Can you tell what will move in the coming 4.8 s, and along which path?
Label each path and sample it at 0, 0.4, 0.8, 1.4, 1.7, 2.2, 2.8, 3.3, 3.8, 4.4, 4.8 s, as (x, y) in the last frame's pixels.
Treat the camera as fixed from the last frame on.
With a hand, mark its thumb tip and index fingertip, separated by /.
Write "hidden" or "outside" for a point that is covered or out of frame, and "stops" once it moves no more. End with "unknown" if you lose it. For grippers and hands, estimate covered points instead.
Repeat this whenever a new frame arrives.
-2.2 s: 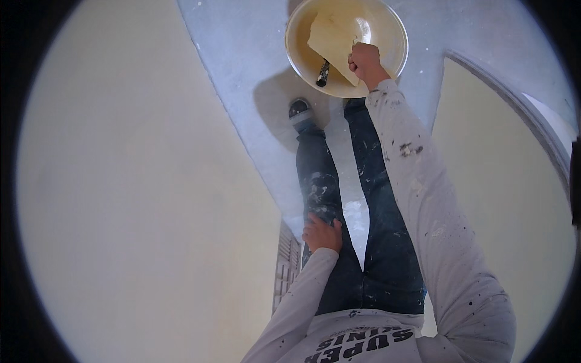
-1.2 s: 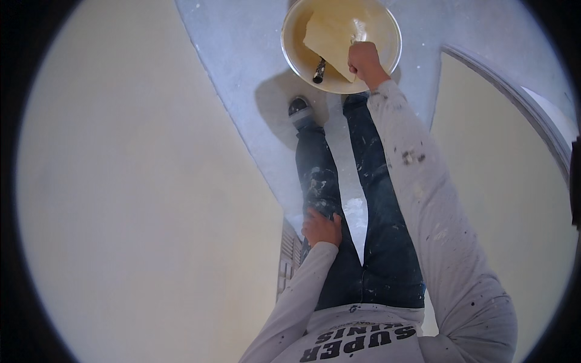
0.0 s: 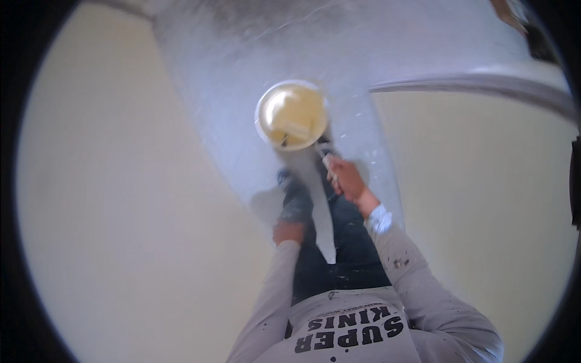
paint roller with white handle: (314, 145) (408, 223) (457, 278) (436, 324) (424, 335) (431, 337) (433, 345) (422, 343) (431, 343) (439, 352) (434, 340)
left hand: (300, 224)/(277, 221) (241, 214)/(239, 212) (300, 188)/(302, 186) (378, 197)/(373, 194) (403, 200)/(398, 201) (352, 251)/(349, 248) (352, 261)/(352, 258) (316, 280)/(313, 275) stops
right hand: (332, 165)/(327, 162) (401, 274)/(394, 260) (435, 301)/(435, 290) (423, 330)/(426, 322) (414, 335)/(417, 329) (417, 336)/(422, 332) (419, 341)/(425, 338) (408, 341)/(414, 337) (416, 341)/(422, 337) (425, 348)/(431, 344) (419, 338)/(424, 334)

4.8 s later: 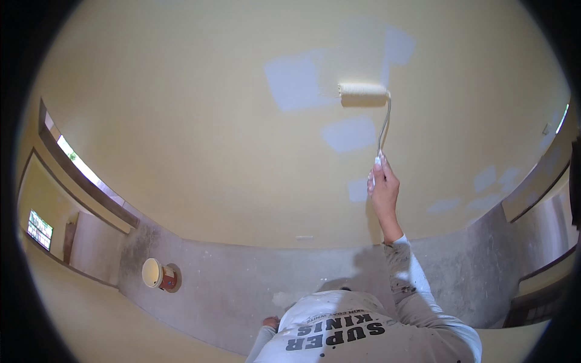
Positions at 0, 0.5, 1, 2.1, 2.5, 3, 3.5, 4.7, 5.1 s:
paint roller with white handle: (388, 116) (410, 57) (407, 107) (427, 86) (408, 96) (401, 116) (395, 55) (366, 90) (353, 89)
right hand: (378, 163)/(378, 152) (399, 110)/(397, 100) (395, 154)/(393, 143) (413, 132)/(411, 121) (401, 142)/(399, 131) (393, 161)/(394, 150) (393, 106)/(392, 94) (363, 143)/(362, 130) (352, 142)/(351, 130)

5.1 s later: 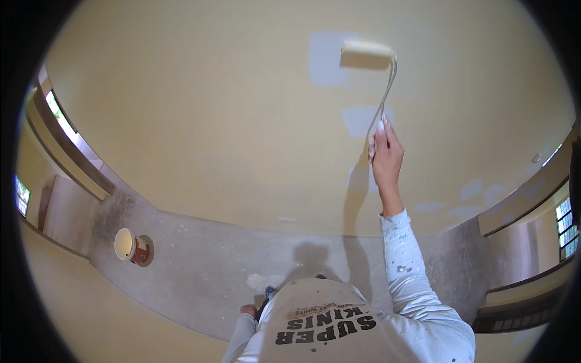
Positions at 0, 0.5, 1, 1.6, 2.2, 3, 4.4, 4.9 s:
paint roller with white handle: (390, 80) (380, 96) (368, 106) (358, 88) (349, 64) (340, 104) (361, 74) (356, 88)
right hand: (381, 129)/(379, 118) (368, 145)/(368, 133) (355, 153)/(356, 142) (346, 139)/(348, 127) (338, 118)/(339, 106) (330, 151)/(333, 140) (348, 124)/(350, 112) (346, 139)/(347, 127)

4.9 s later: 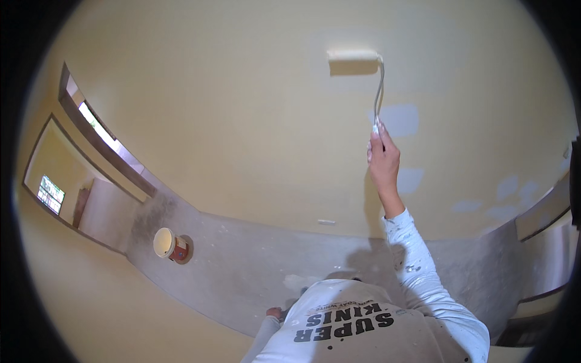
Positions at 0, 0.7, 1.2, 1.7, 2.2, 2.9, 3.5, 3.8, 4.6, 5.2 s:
paint roller with white handle: (380, 83) (362, 72) (372, 117) (384, 86) (425, 70) (426, 77) (438, 60) (444, 78) (467, 79) (474, 64)
left hand: (284, 312)/(282, 312) (287, 311)/(287, 311) (286, 311)/(285, 312) (287, 306)/(285, 306) (282, 309)/(279, 308) (285, 303)/(284, 304) (284, 304)/(280, 305) (291, 301)/(288, 302) (293, 299)/(290, 301) (294, 298)/(292, 298)
right hand: (375, 136)/(376, 124) (358, 126)/(359, 114) (364, 162)/(366, 151) (377, 136)/(379, 123) (411, 120)/(410, 110) (413, 123)/(412, 114) (425, 108)/(423, 96) (432, 121)/(431, 110) (454, 121)/(451, 112) (464, 105)/(460, 95)

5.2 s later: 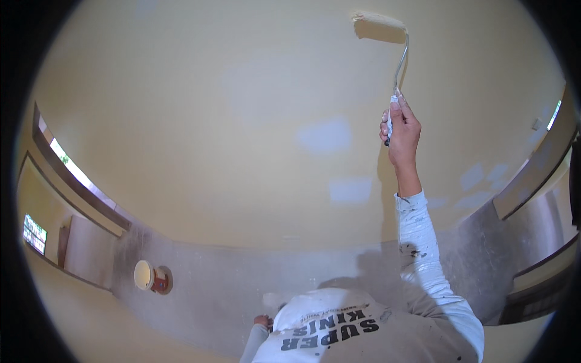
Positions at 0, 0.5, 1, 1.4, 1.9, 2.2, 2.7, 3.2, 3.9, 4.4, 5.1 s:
paint roller with white handle: (403, 56) (371, 122) (374, 119) (364, 118) (357, 120) (360, 134) (361, 149) (368, 149) (374, 134) (382, 143) (383, 124)
left hand: (271, 317)/(269, 317) (279, 328)/(276, 329) (281, 322)/(281, 324) (283, 324)/(282, 325) (282, 324)/(282, 324) (283, 322)/(283, 322) (276, 327)/(275, 327) (280, 323)/(279, 324) stops
right hand: (394, 103)/(392, 93) (366, 169)/(366, 158) (369, 168)/(369, 157) (366, 163)/(365, 154) (358, 167)/(358, 158) (361, 177)/(361, 169) (361, 189)/(361, 182) (367, 188)/(366, 180) (372, 175)/(370, 168) (381, 181)/(378, 174) (382, 165)/(382, 155)

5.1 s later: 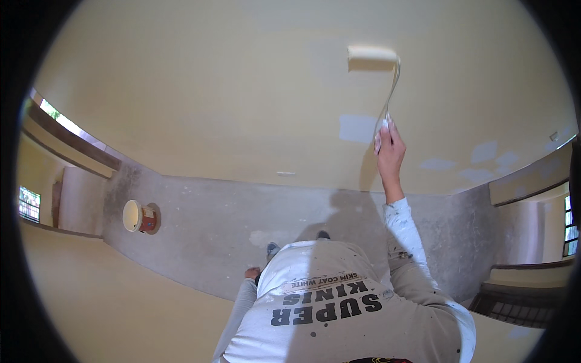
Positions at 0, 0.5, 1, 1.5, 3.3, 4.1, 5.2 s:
paint roller with white handle: (395, 83) (392, 75) (371, 97) (369, 67) (400, 59) (379, 62) outside
right hand: (384, 127)/(386, 116) (380, 123)/(380, 111) (364, 142)/(364, 133) (355, 120)/(357, 108) (386, 107)/(384, 98) (368, 109)/(366, 99) (402, 42)/(404, 32)

